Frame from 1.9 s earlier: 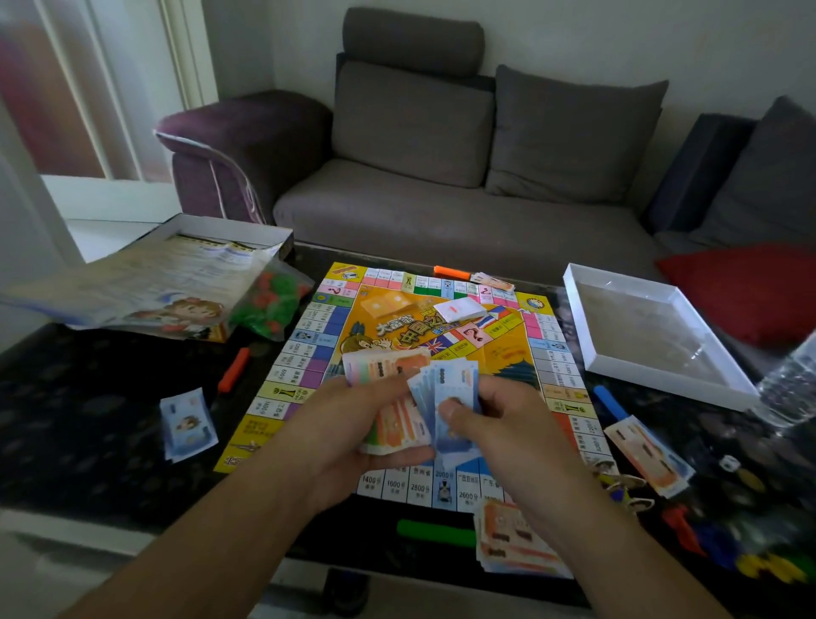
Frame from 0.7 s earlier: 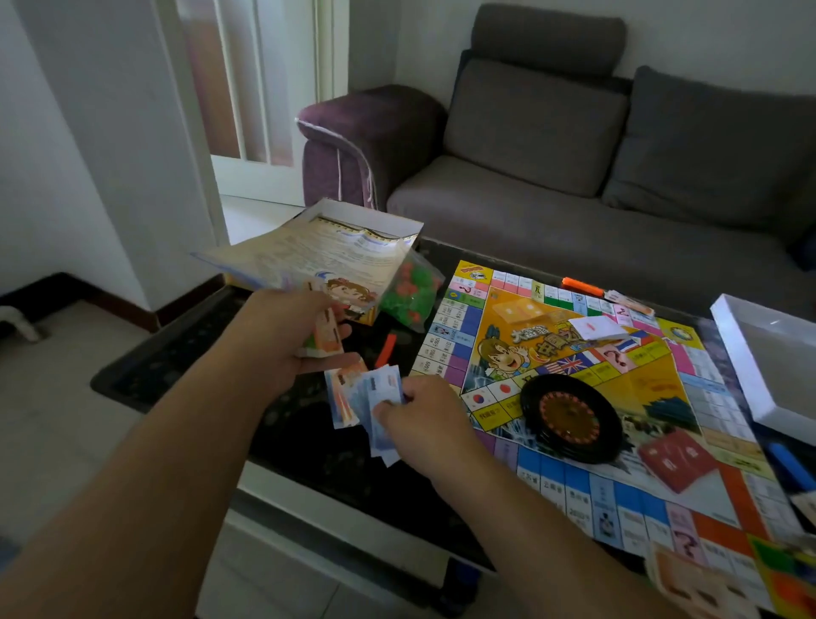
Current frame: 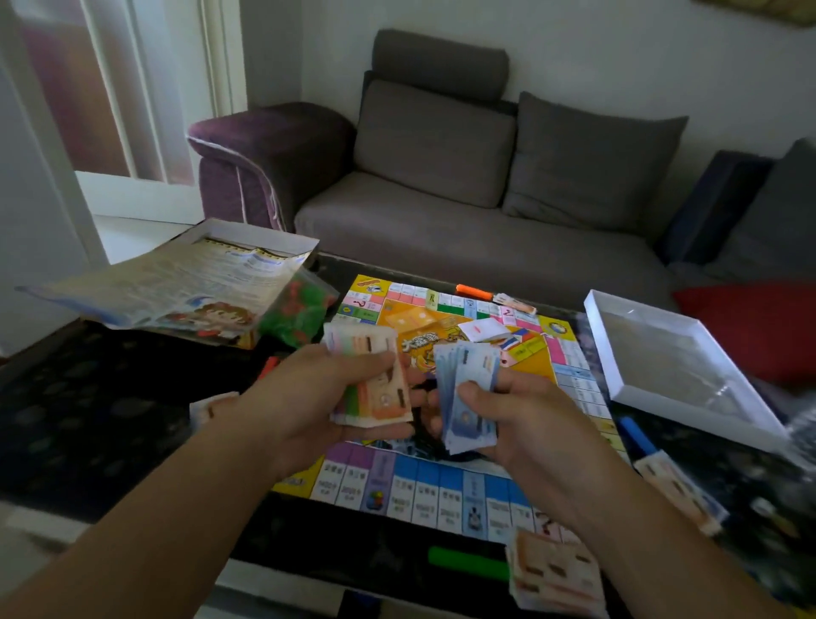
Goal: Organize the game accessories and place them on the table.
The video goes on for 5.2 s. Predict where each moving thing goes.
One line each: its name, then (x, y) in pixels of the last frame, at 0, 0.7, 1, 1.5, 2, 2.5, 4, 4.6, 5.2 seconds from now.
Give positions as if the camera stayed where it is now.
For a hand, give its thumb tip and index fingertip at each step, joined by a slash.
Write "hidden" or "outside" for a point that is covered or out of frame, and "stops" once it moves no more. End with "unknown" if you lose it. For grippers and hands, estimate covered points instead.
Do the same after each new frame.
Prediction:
thick stack of multicolored play money: (370, 376) (479, 417) (480, 416) (474, 418) (473, 420) (487, 417) (480, 420) stops
play money stack with blue top bill: (467, 396) (552, 422) (554, 421) (546, 427) (533, 430) (552, 426) stops
left hand: (392, 360)/(403, 358) (509, 404)/(509, 395) (516, 406)/(514, 396) (510, 409)/(507, 398) (510, 419)/(509, 405) (507, 416)/(519, 402) (513, 412)/(517, 403) (518, 415)/(521, 404) (515, 427)/(518, 410)
right hand: (463, 387)/(444, 380) (543, 413)/(529, 392) (542, 405)/(532, 388) (539, 415)/(522, 393) (525, 414)/(514, 388) (544, 411)/(529, 387) (548, 413)/(529, 390) (546, 413)/(526, 395) (556, 413)/(534, 396)

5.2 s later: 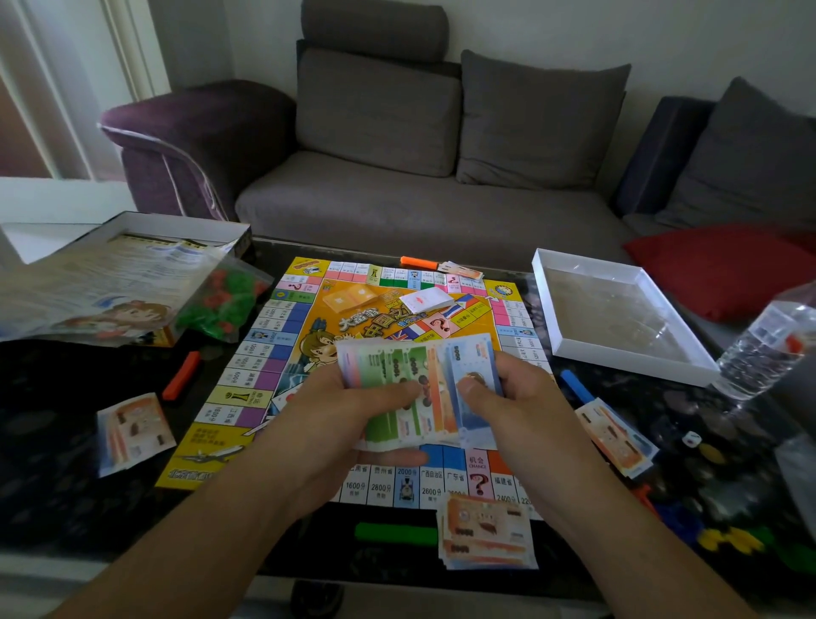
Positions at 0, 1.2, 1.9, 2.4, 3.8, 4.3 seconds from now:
thick stack of multicolored play money: (385, 393) (415, 404) (413, 408) (414, 409) (438, 416) (431, 410)
play money stack with blue top bill: (467, 389) (510, 417) (488, 416) (489, 414) (522, 411) (513, 420)
left hand: (421, 393)/(426, 376) (441, 404)/(449, 383) (446, 401)/(455, 390) (447, 403)/(452, 384) (473, 419)/(476, 396) (470, 410)/(468, 390)
right hand: (466, 374)/(444, 360) (513, 406)/(490, 389) (492, 406)/(466, 392) (491, 401)/(470, 386) (517, 397)/(508, 392) (509, 406)/(503, 400)

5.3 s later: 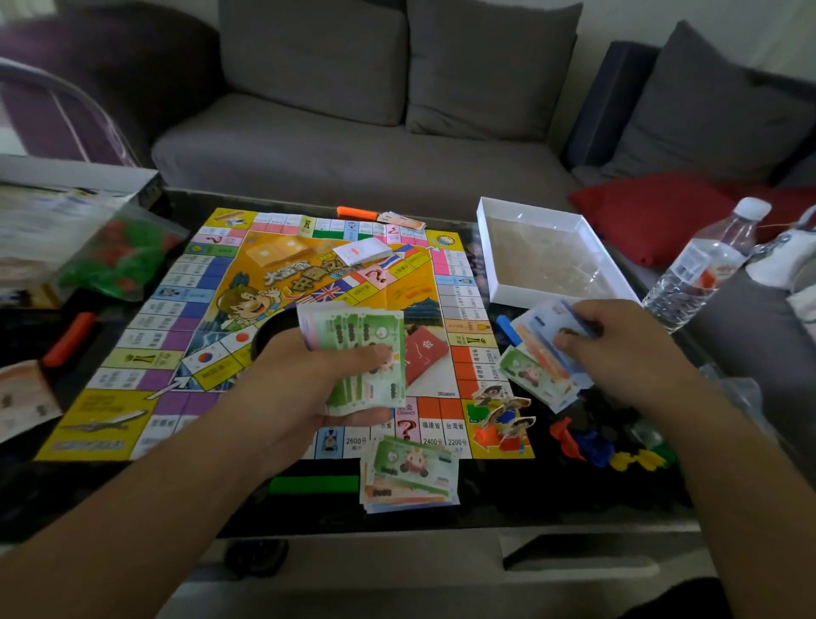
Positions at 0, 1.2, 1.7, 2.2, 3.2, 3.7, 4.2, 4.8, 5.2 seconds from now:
thick stack of multicolored play money: (358, 359) (299, 289) (291, 244) (285, 250) outside outside (130, 314) (288, 318) (326, 318)
play money stack with blue top bill: (556, 342) (422, 275) (425, 242) (427, 220) (129, 355) (10, 403) (228, 306) (371, 317) (404, 320)
green play banknote: hidden (385, 256) (394, 236) (400, 222) stops
green play banknote: hidden hidden hidden hidden (127, 318) (18, 402) (10, 402) stops
left hand: (390, 351)/(388, 329) (337, 275)/(340, 277) (304, 236)/(310, 234) (299, 245)/(308, 244) (44, 326)/(67, 336) outside (161, 285)/(189, 280) (325, 315)/(338, 294) (347, 312)/(369, 289)
right hand: (559, 338)/(567, 352) (415, 275)/(408, 267) unknown

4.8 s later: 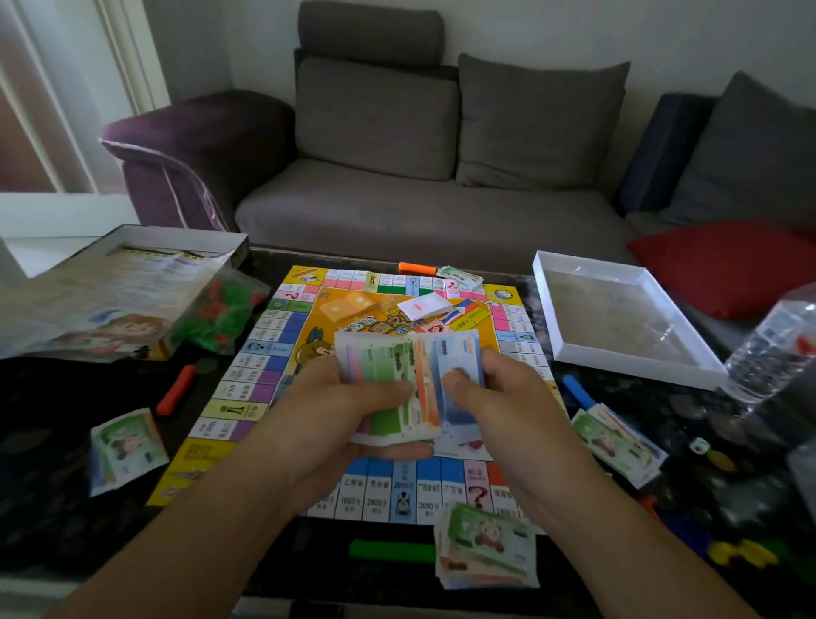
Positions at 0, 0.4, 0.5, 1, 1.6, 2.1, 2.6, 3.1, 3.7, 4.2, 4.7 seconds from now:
thick stack of multicolored play money: (381, 388) (416, 390) (412, 390) (393, 394) (401, 392) (401, 394) (403, 395) (396, 401) (396, 402) (397, 403) (389, 400)
play money stack with blue top bill: (454, 387) (486, 391) (485, 392) (468, 392) (487, 394) (486, 394) (481, 398) (483, 395) (476, 397) (479, 398) (466, 418)
left hand: (414, 386)/(426, 366) (437, 385)/(455, 362) (439, 395)/(455, 366) (433, 399)/(434, 372) (427, 384)/(439, 364) (426, 382)/(443, 366) (427, 382)/(445, 370) (428, 395)/(433, 372) (431, 398)/(435, 378) (435, 399)/(438, 379) (436, 401)/(441, 386)
right hand: (450, 369)/(430, 362) (483, 373)/(462, 369) (481, 373)/(460, 368) (457, 375)/(437, 363) (477, 380)/(455, 366) (479, 383)/(452, 364) (477, 392)/(449, 374) (486, 373)/(466, 369) (476, 379)/(455, 369) (478, 383)/(459, 379) (473, 405)/(447, 386)

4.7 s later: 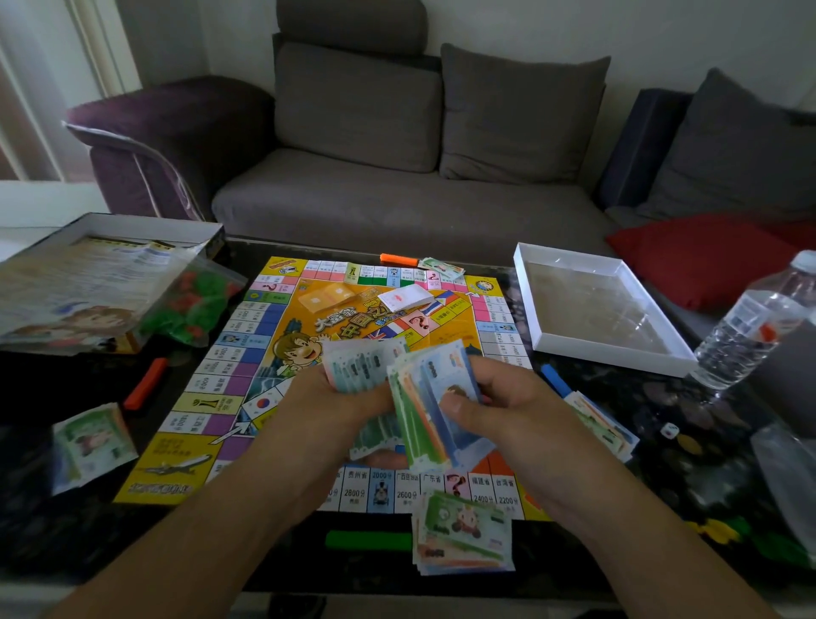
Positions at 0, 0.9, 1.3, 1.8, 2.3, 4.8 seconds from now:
thick stack of multicolored play money: (363, 389) (373, 405) (377, 406) (415, 429) (408, 431) (340, 309)
play money stack with blue top bill: (441, 406) (509, 541) (520, 517) (488, 454) (635, 446) (470, 271)
teal play banknote: hidden (445, 520) (465, 540) stops
teal play banknote: hidden hidden hidden hidden (575, 422) (592, 429)
left hand: (410, 389)/(416, 374) (404, 405)/(397, 383) (408, 408)/(403, 385) (453, 426)/(464, 416) (438, 432)/(441, 419) (355, 312)/(366, 304)
right hand: (448, 393)/(422, 375) (502, 524)/(518, 534) (517, 495)/(527, 512) (499, 441)/(478, 438) (634, 438)/(671, 452) (472, 274)/(474, 278)

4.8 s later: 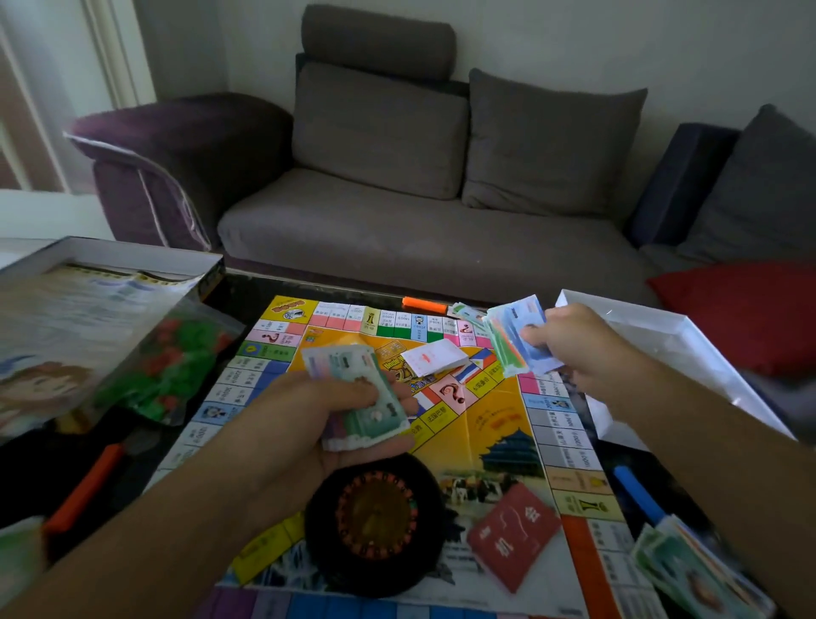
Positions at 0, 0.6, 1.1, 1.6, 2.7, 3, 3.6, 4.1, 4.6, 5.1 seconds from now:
thick stack of multicolored play money: (358, 397) (196, 557) outside outside (431, 546) (425, 548) (401, 553) (399, 554) (396, 565) (382, 587)
play money stack with blue top bill: (523, 336) outside outside outside (530, 527) (546, 537) (534, 555) (537, 550) (509, 548) (496, 590)
left hand: (379, 404)/(393, 388) (263, 564)/(280, 518) outside outside (468, 534)/(494, 501) (470, 546)/(479, 503) (454, 550)/(461, 509) (456, 551)/(456, 508) (459, 551)/(461, 522) (481, 572)/(485, 563)
right hand: (525, 339)/(528, 345) (319, 589)/(287, 581) outside (86, 612)/outside (517, 504)/(493, 498) (533, 509)/(508, 502) (521, 511)/(503, 521) (529, 513)/(510, 506) (511, 521)/(480, 513) (507, 565)/(471, 556)

